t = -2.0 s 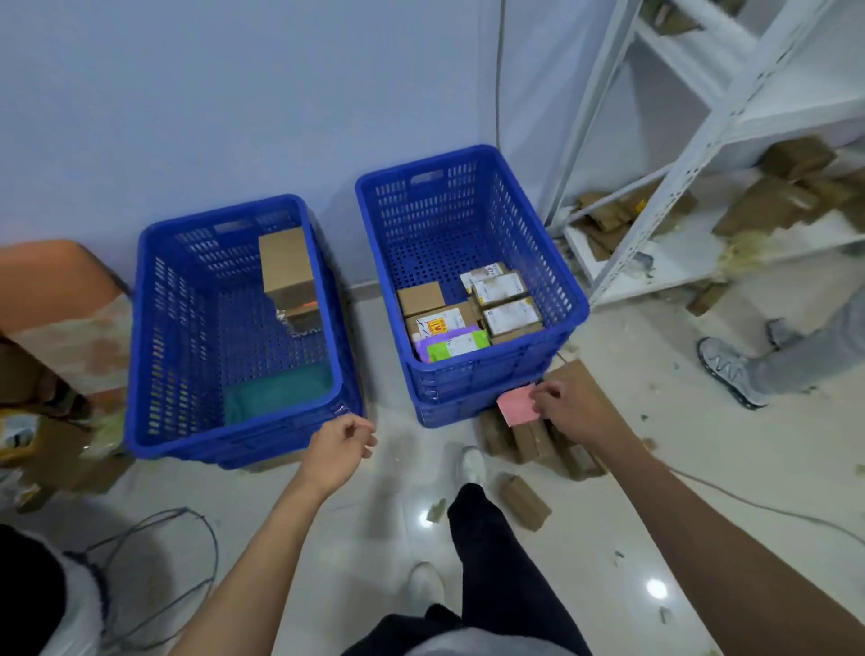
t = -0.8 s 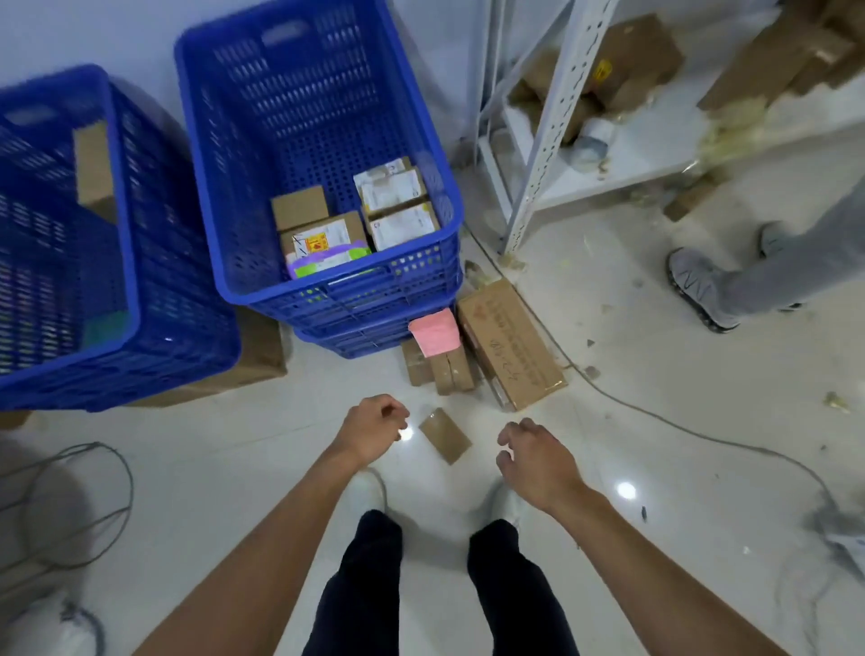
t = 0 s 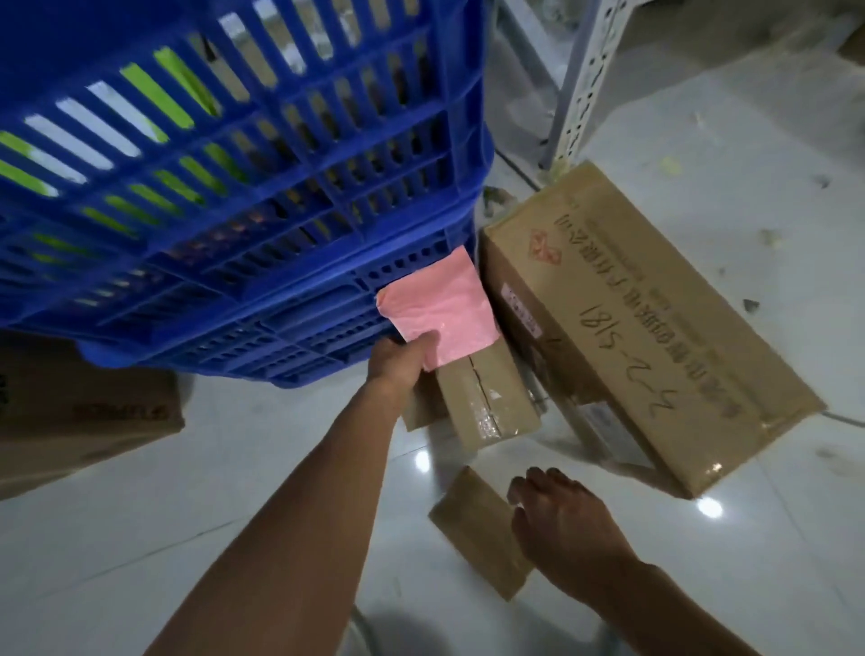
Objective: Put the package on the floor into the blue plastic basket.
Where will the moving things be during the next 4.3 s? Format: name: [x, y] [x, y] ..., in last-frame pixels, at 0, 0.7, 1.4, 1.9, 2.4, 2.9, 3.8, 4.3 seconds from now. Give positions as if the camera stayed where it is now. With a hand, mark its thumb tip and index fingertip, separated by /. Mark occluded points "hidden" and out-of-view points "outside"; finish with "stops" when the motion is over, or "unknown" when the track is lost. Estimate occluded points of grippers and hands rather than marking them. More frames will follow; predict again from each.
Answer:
pink soft package: [441, 308] [408, 380] hidden hidden hidden outside [85, 180] [77, 148]
left hand: [439, 337]/[423, 346] [377, 400]/[363, 406] unknown
right hand: [519, 512]/[512, 505] [573, 547]/[552, 509] unknown

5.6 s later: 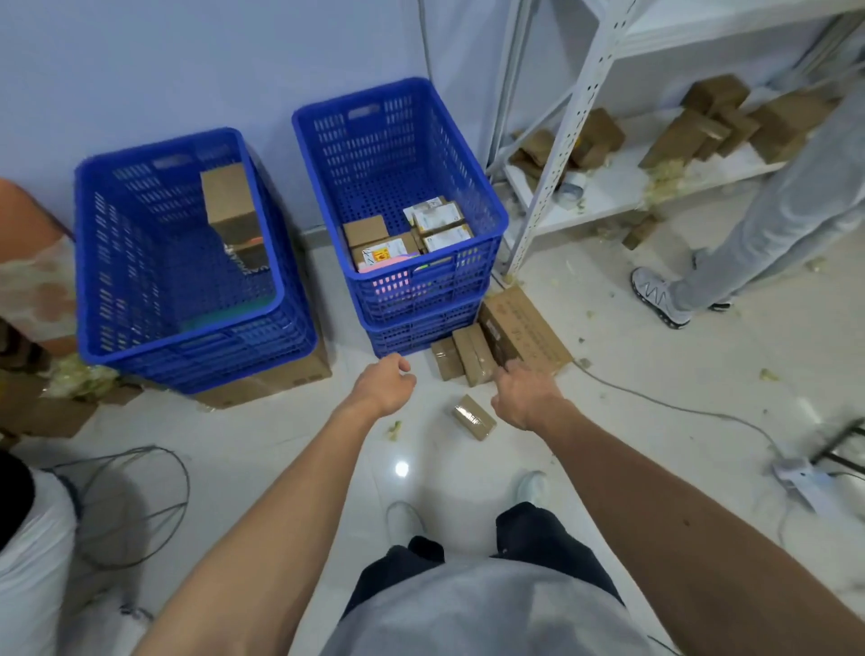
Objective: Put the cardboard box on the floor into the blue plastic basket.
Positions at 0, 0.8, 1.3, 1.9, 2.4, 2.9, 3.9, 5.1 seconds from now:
small flat cardboard box: [473, 417] [473, 417] [466, 419] [463, 411] [461, 377] [414, 307] [427, 161] [446, 262]
left hand: [411, 376]/[407, 369] [431, 416]/[429, 412] [425, 418]/[424, 416] [418, 414]/[416, 412] [384, 396]/[379, 389] [323, 354]/[323, 347] [353, 203]/[356, 204] [399, 231]/[402, 237]
right hand: [495, 390]/[501, 371] [488, 430]/[489, 415] [464, 429]/[468, 399] [465, 431]/[466, 390] [466, 407]/[471, 346] [410, 335]/[434, 266] [425, 176]/[439, 129] [449, 261]/[440, 244]

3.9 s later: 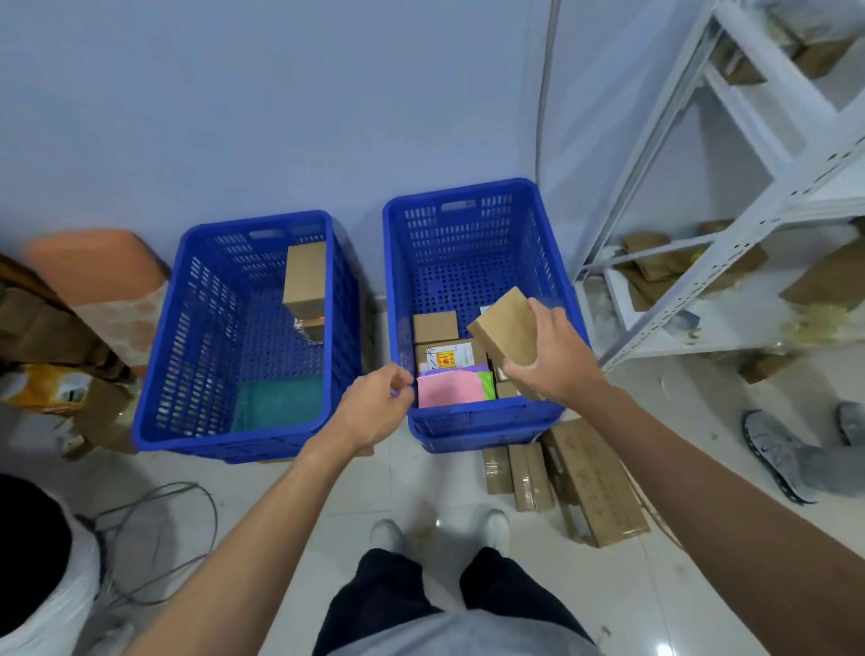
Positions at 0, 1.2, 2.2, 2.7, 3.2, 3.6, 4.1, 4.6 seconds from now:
small flat cardboard box: [510, 335] [515, 389] [523, 380] stops
left hand: [409, 386]/[414, 381] [467, 361]/[469, 367] [457, 363]/[465, 366] [449, 423]/[454, 433] [421, 549]/[420, 562] [432, 574]/[433, 581] [497, 543]/[500, 550] [516, 501]/[515, 496]
right hand: [502, 362]/[531, 302] [519, 394]/[513, 368] [539, 393]/[546, 372] [565, 461]/[570, 452] [548, 597]/[565, 576] [547, 624]/[565, 586] [545, 566]/[553, 551] [533, 504]/[546, 503]

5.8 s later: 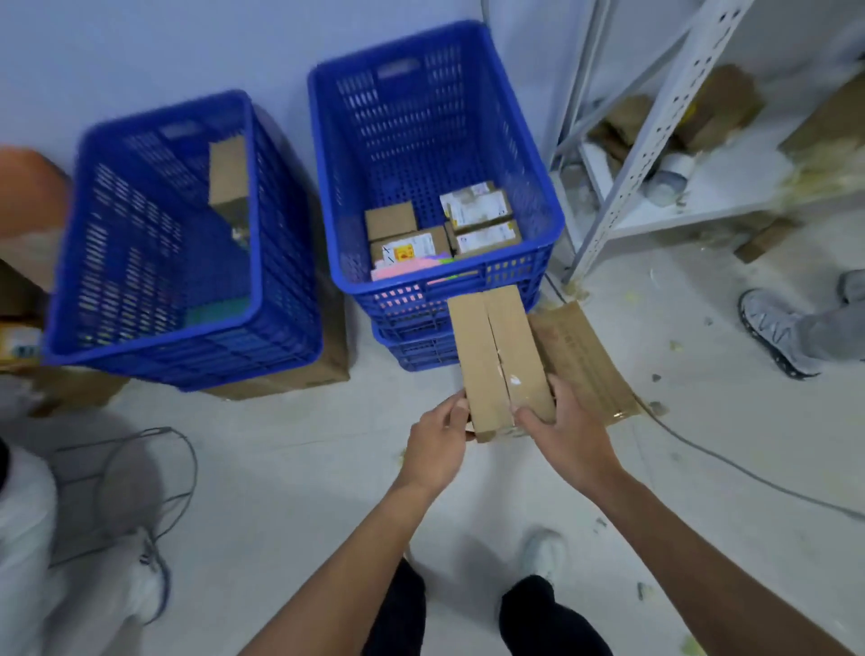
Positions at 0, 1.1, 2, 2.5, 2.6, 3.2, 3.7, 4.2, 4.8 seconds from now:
medium taped cardboard box: [500, 360] [3, 224] [83, 156] [46, 170] [50, 185] [123, 235] [178, 232] [198, 248] [186, 242]
left hand: [465, 401]/[487, 391] outside/[3, 333] outside/[10, 185] outside [0, 197]/[15, 211] [79, 233]/[89, 243] [130, 233]/[150, 245] [154, 254]/[170, 261] [149, 218]/[162, 248]
right hand: [514, 404]/[534, 377] outside/[21, 190] [52, 99]/[121, 57] outside/[79, 84] outside/[79, 103] [98, 212]/[178, 194] [179, 243]/[210, 190] [203, 259]/[218, 208] [171, 230]/[225, 225]

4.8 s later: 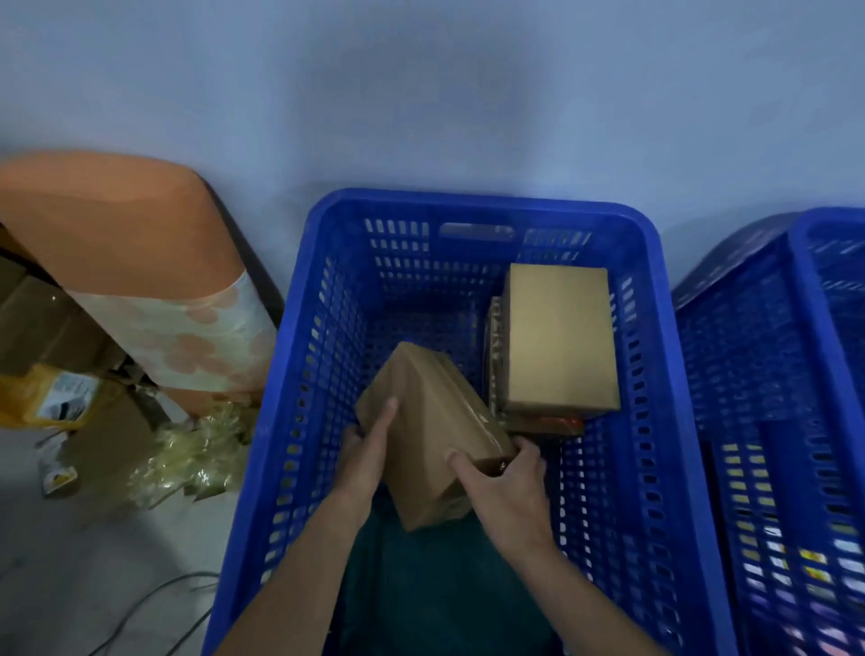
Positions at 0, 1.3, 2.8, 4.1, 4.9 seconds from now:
medium taped cardboard box: [431, 433] [441, 357] stops
left hand: [394, 390]/[367, 407] [421, 421]/[404, 409] unknown
right hand: [447, 450]/[516, 429] [491, 419]/[479, 438] unknown

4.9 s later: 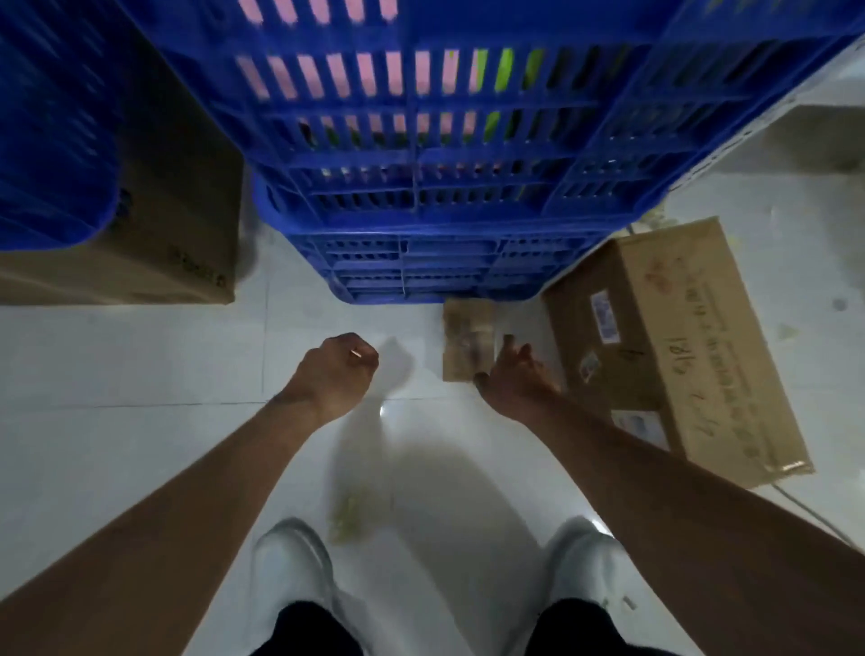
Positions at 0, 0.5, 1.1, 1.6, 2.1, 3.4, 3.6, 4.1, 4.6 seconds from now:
small cardboard box with clear tape: [469, 338] [465, 334] [520, 387] hidden hidden outside outside outside outside
left hand: [370, 359]/[382, 364] [366, 355]/[375, 362] [354, 430]/[348, 431] unknown
right hand: [477, 371]/[512, 332] [439, 359]/[497, 318] [481, 425]/[578, 331] unknown

